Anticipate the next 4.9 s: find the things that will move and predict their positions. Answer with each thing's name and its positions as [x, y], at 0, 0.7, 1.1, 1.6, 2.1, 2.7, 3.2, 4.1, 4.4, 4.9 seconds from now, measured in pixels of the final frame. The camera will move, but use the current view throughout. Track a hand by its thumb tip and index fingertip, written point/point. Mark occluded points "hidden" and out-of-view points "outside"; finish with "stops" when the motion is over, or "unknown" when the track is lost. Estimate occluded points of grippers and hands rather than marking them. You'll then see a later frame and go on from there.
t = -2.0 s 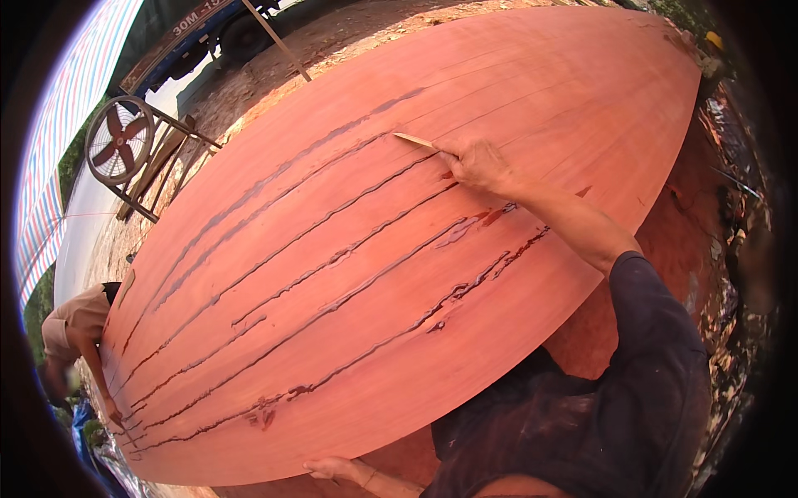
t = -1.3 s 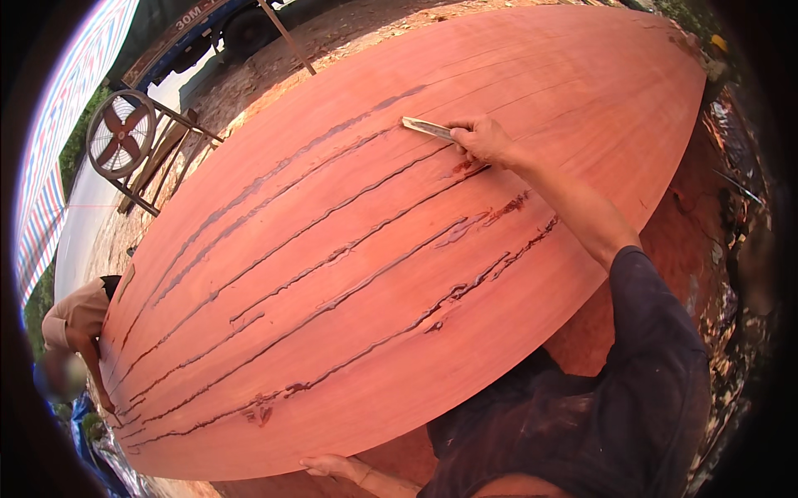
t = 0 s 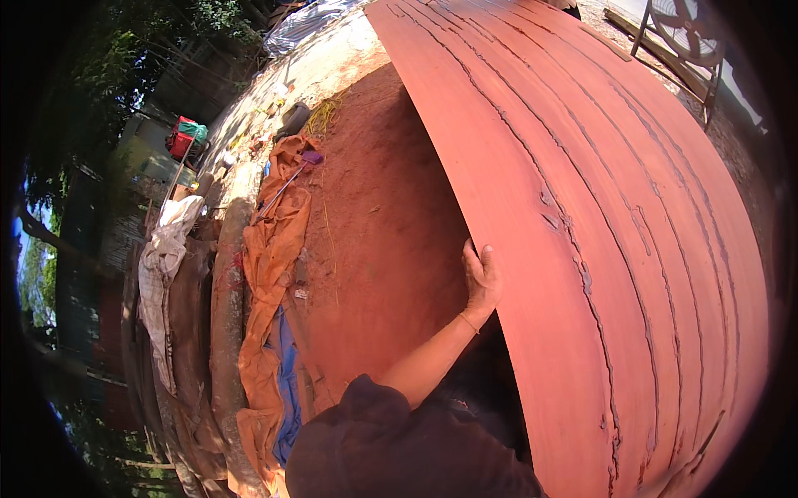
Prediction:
flat bamboo spatula stick: [708, 437] [701, 444] [710, 431] [715, 419] [709, 418] [694, 378] [672, 373] [655, 267] [663, 259] [633, 201]
left hand: [488, 246]/[472, 236] [469, 229]/[468, 227] [461, 218]/[458, 222] [459, 215]/[456, 217] [466, 235]/[459, 228] [469, 243]/[465, 232] [461, 238]/[461, 234] [441, 154]/[438, 149] [439, 159]/[436, 153] [441, 159]/[432, 156]

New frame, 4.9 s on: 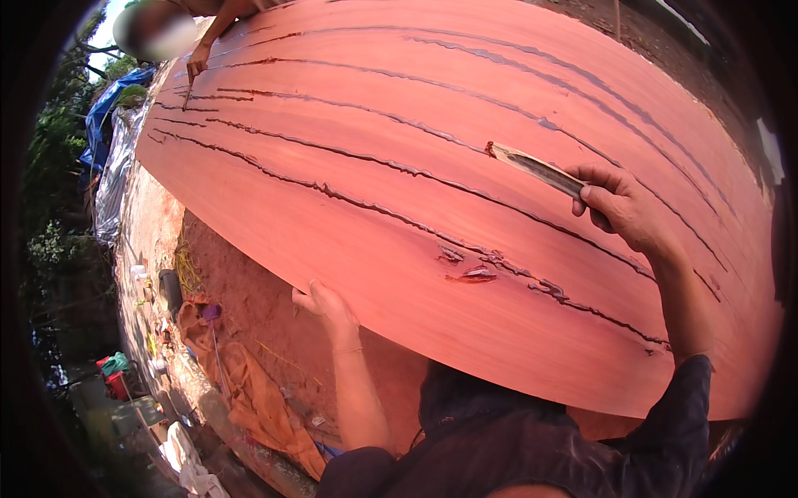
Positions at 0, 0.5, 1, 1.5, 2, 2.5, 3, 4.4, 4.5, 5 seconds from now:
flat bamboo spatula stick: [542, 171] [495, 130] [510, 231] [420, 184] [375, 185] [371, 185] [363, 182] [304, 162] [305, 161] [299, 156]
left hand: [312, 280]/[302, 277] [276, 270]/[277, 267] [279, 260]/[269, 261] [282, 260]/[272, 263] [287, 264]/[274, 265] stops
right hand: [584, 191]/[564, 177] [532, 148]/[522, 143] [543, 246]/[535, 234] [454, 190]/[444, 183] [404, 182]/[397, 177] [399, 181]/[392, 176] [393, 179]/[385, 174] [325, 156]/[326, 158] [325, 156]/[325, 159] [315, 150]/[320, 152]

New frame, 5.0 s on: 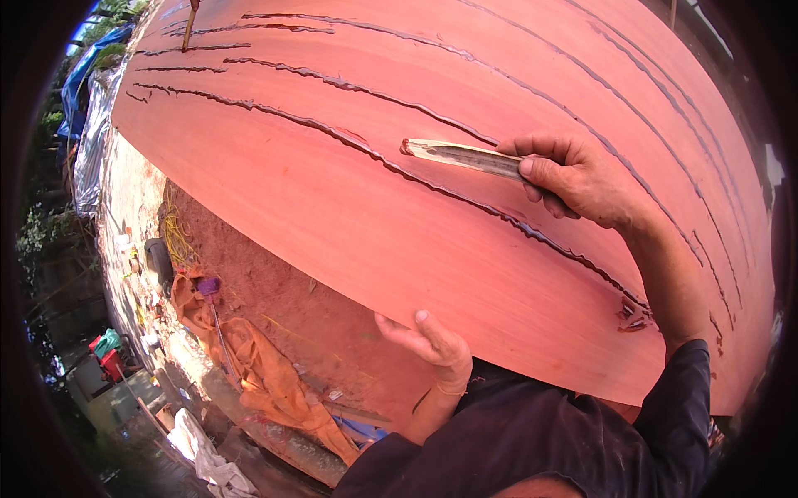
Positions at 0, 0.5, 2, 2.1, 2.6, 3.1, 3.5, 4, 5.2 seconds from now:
flat bamboo spatula stick: [468, 156] [464, 159] [618, 235] [620, 244] [642, 306] [672, 386] [666, 423] [668, 431] [716, 365]
left hand: [422, 311]/[379, 300] [420, 314]/[377, 304] [419, 309]/[379, 297] [416, 310]/[376, 298] [398, 245]/[367, 227] [467, 320]/[419, 308] [626, 376]/[619, 357] [649, 373]/[634, 362] [660, 388]/[651, 375]
right hand: [519, 164]/[502, 158] [522, 169]/[502, 161] [652, 269]/[635, 250] [650, 276]/[633, 256] [643, 344]/[634, 317] [663, 411]/[665, 394] [656, 442]/[662, 430] [657, 448]/[663, 437] [715, 379]/[713, 373]

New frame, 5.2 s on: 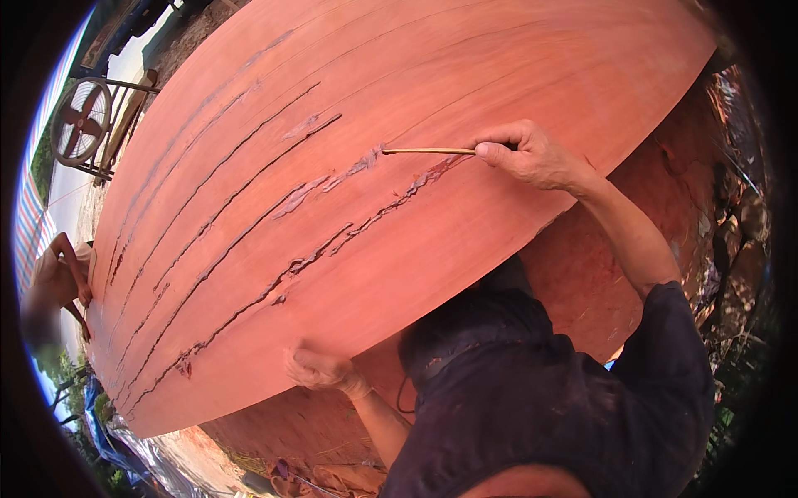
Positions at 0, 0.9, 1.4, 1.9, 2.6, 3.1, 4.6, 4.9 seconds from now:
flat bamboo spatula stick: [434, 151] [430, 147] [414, 149] [430, 147] [401, 187] [411, 169] [427, 153] [440, 145]
right hand: [481, 150]/[467, 153] [481, 150]/[469, 145] [467, 155]/[456, 149] [484, 159]/[469, 145] [447, 205]/[436, 192] [454, 184]/[445, 170] [473, 165]/[468, 154] [474, 143]/[480, 159]

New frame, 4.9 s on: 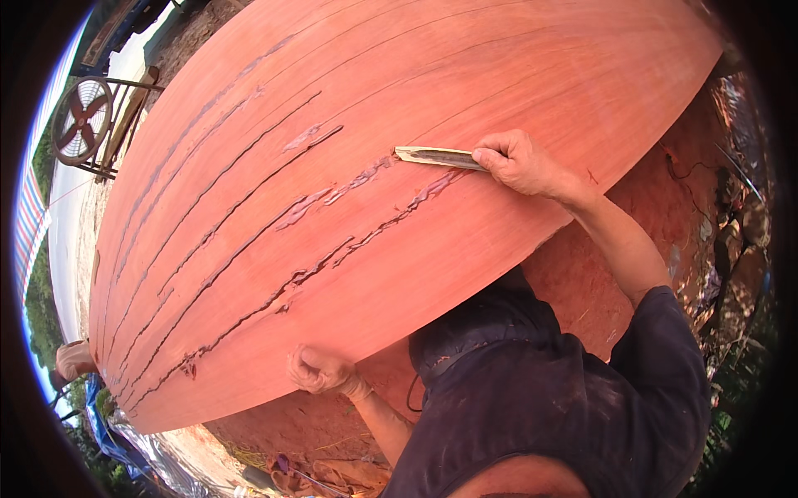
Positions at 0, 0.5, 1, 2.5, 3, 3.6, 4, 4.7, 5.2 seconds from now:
flat bamboo spatula stick: [441, 157] [457, 135] [497, 133] [524, 195] [520, 148] [498, 151] [480, 158] [498, 165] [500, 175]
right hand: [476, 156]/[482, 171] [499, 132]/[500, 144] [529, 134]/[526, 149] [562, 213]/[550, 209] [555, 148]/[545, 155] [533, 139]/[528, 144] [519, 143]/[518, 151] [540, 164]/[529, 160] [544, 179]/[534, 170]

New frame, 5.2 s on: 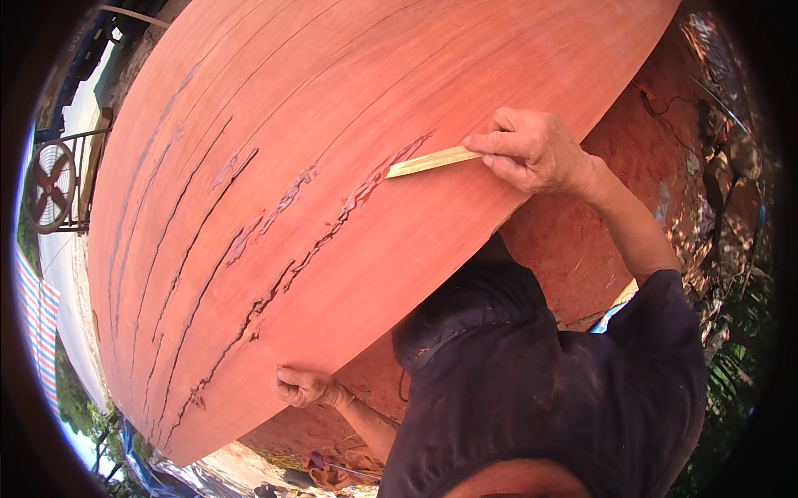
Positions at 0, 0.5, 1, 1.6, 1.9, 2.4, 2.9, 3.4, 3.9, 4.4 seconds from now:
flat bamboo spatula stick: [436, 159] [465, 162] [487, 134] [453, 119] [438, 128] [440, 134] [447, 151] [478, 137] [480, 147] [436, 197]
right hand: [489, 154]/[475, 147] [518, 174]/[506, 159] [531, 148]/[522, 142] [497, 98]/[500, 113] [481, 103]/[492, 115] [488, 117]/[484, 122] [501, 146]/[491, 138] [530, 144]/[522, 135] [525, 162]/[518, 159] [482, 206]/[476, 203]

